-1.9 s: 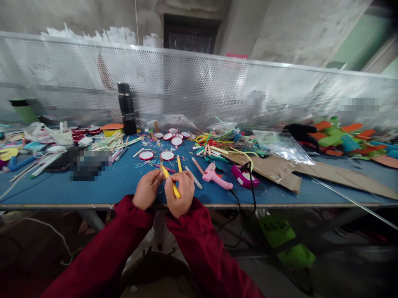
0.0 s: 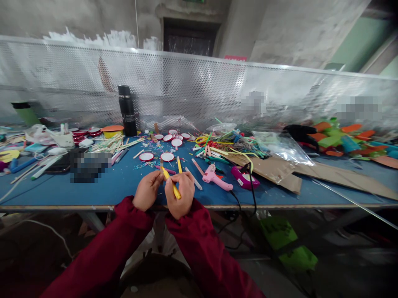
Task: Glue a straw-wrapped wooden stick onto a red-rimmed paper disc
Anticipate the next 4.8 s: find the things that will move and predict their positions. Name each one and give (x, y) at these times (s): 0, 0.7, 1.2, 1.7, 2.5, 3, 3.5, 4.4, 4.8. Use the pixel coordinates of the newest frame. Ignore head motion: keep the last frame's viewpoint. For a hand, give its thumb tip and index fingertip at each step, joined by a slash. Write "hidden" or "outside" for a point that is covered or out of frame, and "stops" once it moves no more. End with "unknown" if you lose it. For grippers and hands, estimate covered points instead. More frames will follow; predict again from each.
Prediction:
yellow marker pen: (171, 183) (170, 184) (172, 183) (173, 182) (171, 183) (173, 182) (176, 176) stops
right hand: (171, 179)/(170, 182) (169, 179)/(169, 183) (171, 179)/(171, 182) (172, 178)/(171, 182) (171, 179)/(170, 183) (172, 178)/(171, 182) (170, 173)/(166, 170) (169, 172)/(166, 173) (167, 173)/(166, 174)

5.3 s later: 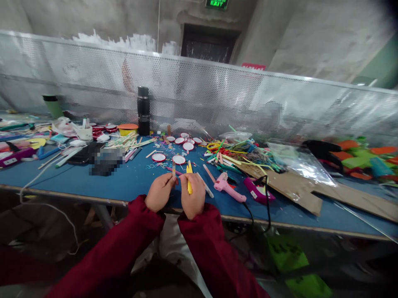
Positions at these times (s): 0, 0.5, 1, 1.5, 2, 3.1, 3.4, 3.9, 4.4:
yellow marker pen: (189, 180) (188, 181) (187, 180) (189, 185) (189, 189) stops
right hand: (183, 176)/(180, 181) (183, 177)/(180, 179) (182, 177)/(179, 179) (186, 180)/(184, 175) (187, 183)/(186, 187) stops

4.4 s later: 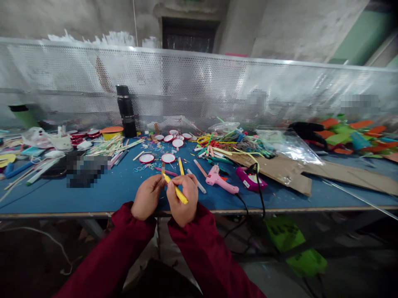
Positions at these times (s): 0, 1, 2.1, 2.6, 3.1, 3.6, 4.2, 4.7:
right hand: (173, 182)/(172, 185) (173, 182)/(173, 185) (171, 183)/(171, 185) (174, 181)/(174, 185) (172, 183)/(171, 186) (172, 184)/(171, 187) (173, 178)/(172, 176) (174, 181)/(168, 179)

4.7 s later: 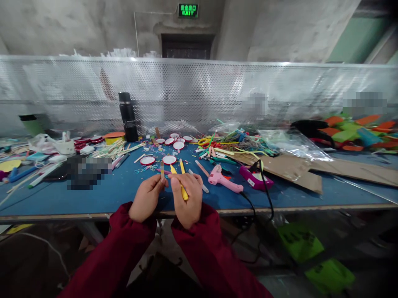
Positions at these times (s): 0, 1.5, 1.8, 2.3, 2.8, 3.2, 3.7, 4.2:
yellow marker pen: (180, 184) (177, 190) (176, 189) (176, 190) (178, 189) (176, 190) (178, 189) (174, 191)
right hand: (174, 178)/(168, 176) (174, 183)/(174, 188) (173, 183)/(173, 188) (174, 184)/(173, 188) (175, 183)/(175, 187) (173, 184)/(173, 189) stops

